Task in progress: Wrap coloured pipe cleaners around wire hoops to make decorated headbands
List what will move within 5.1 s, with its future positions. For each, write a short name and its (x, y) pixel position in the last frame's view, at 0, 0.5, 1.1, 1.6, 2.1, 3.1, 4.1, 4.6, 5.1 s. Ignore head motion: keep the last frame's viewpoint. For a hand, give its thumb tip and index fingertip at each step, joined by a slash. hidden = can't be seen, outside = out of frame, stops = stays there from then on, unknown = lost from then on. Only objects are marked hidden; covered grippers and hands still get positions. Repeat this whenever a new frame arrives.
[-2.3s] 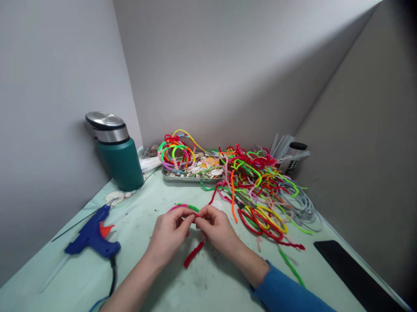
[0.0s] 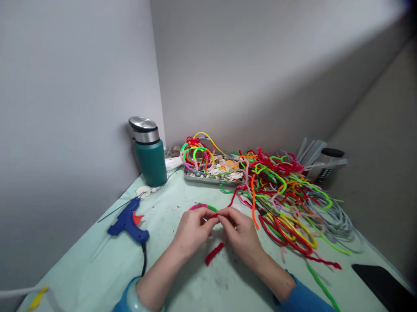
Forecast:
blue hot glue gun: (126, 221) (126, 221) (133, 211) (185, 204) (185, 211) stops
red pipe cleaner coil: (216, 216) (174, 208) (23, 222) (132, 195) (149, 201) (165, 200) (166, 202) (158, 200) (168, 203)
left hand: (218, 217)/(220, 219) (173, 207)/(175, 212) (21, 234)/(22, 224) (133, 194)/(136, 195) (148, 200)/(151, 202) (162, 207)/(166, 201) (163, 208)/(169, 201) (156, 207)/(161, 200) (162, 210)/(169, 203)
right hand: (221, 216)/(216, 218) (170, 224)/(168, 229) (137, 230)/(137, 207) (175, 212)/(171, 208) (176, 219)/(170, 222) (173, 222)/(169, 224) (168, 227)/(169, 224) (172, 223)/(170, 220) (170, 226)/(169, 221)

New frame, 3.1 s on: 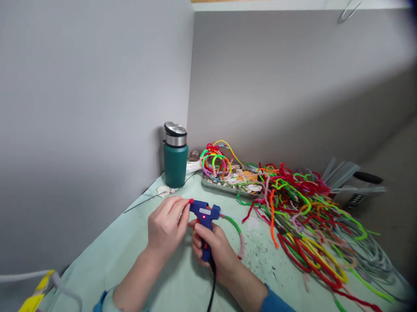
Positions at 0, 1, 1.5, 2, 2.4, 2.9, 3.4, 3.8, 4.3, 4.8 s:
blue hot glue gun: (205, 217) (203, 216) (206, 213) (204, 216) (208, 212) (210, 214) (174, 213) (163, 218) (158, 211) (158, 211)
red pipe cleaner coil: (190, 201) (191, 203) (184, 201) (193, 205) (199, 215) (176, 200) (131, 187) (174, 188) (232, 198) (229, 207)
left hand: (187, 208)/(192, 202) (187, 209)/(193, 203) (183, 207)/(187, 201) (187, 210)/(194, 204) (193, 217)/(199, 214) (177, 199)/(178, 200) (133, 190)/(132, 187) (174, 191)/(174, 187) (235, 198)/(233, 200) (228, 207)/(232, 207)
right hand: (197, 224)/(191, 225) (192, 228)/(191, 225) (197, 224)/(193, 221) (193, 227)/(191, 222) (198, 223)/(199, 230) (199, 226)/(196, 220) (174, 229)/(177, 222) (162, 223)/(164, 214) (234, 222)/(232, 222) (235, 219)/(232, 218)

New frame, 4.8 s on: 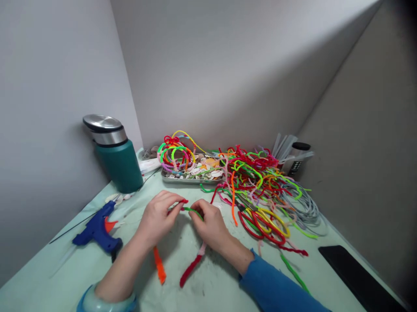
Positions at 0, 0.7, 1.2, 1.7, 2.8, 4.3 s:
left hand: (182, 203)/(187, 202) (179, 203)/(183, 202) (182, 204)/(184, 206) (184, 203)/(185, 209) (184, 206)/(187, 212) (186, 209)/(185, 213)
right hand: (193, 213)/(191, 212) (191, 212)/(191, 203) (191, 213)/(190, 205) (191, 214)/(189, 206) (191, 214)/(186, 210) (195, 208)/(190, 207)

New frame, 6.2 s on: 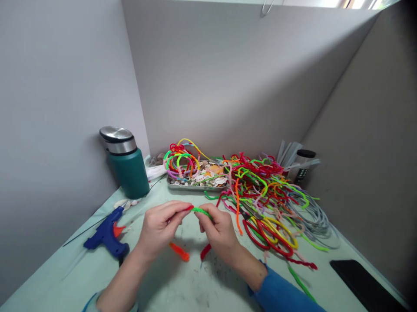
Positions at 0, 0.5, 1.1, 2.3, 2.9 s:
red pipe cleaner coil: (190, 208) (186, 206) (190, 208) (198, 198) (192, 192)
multicoloured pipe cleaner headband: (194, 210) (188, 209) (192, 210) (192, 199) (189, 193)
left hand: (186, 212)/(192, 208) (190, 211)/(192, 204) (189, 212)/(193, 207) (183, 201)/(186, 199) (178, 198)/(179, 196)
right hand: (198, 214)/(196, 220) (198, 211)/(197, 221) (197, 212)/(193, 221) (208, 208)/(202, 207) (208, 203)/(201, 206)

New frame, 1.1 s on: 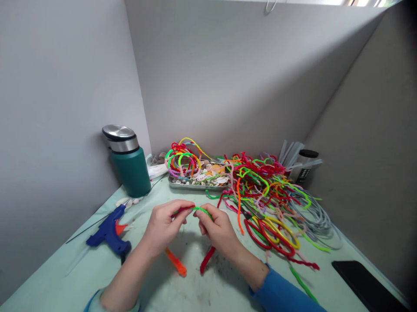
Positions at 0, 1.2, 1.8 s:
red pipe cleaner coil: (192, 207) (200, 197) (194, 190)
multicoloured pipe cleaner headband: (194, 209) (194, 197) (191, 192)
left hand: (191, 211)/(194, 206) (185, 200)/(188, 198) (180, 196)/(180, 195)
right hand: (199, 211)/(195, 219) (209, 206)/(204, 206) (209, 202)/(202, 205)

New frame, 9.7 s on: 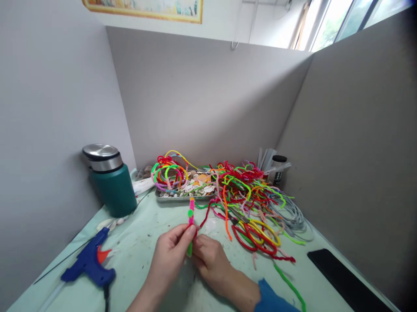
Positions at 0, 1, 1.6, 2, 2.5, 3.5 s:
red pipe cleaner coil: (194, 231) (188, 214) (196, 215) (198, 215) (198, 218) (196, 215)
multicoloured pipe cleaner headband: (192, 221) (183, 209) (192, 209) (194, 209) (195, 212) (193, 209)
left hand: (198, 228)/(199, 235) (200, 232)/(200, 230) (195, 233)/(199, 231) (196, 234)/(200, 239) (197, 239)/(199, 247) (199, 236)/(198, 251)
right hand: (192, 253)/(188, 257) (195, 248)/(189, 250) (205, 237)/(198, 230) (204, 238)/(197, 232) (203, 238)/(196, 234) (249, 194)/(245, 191)

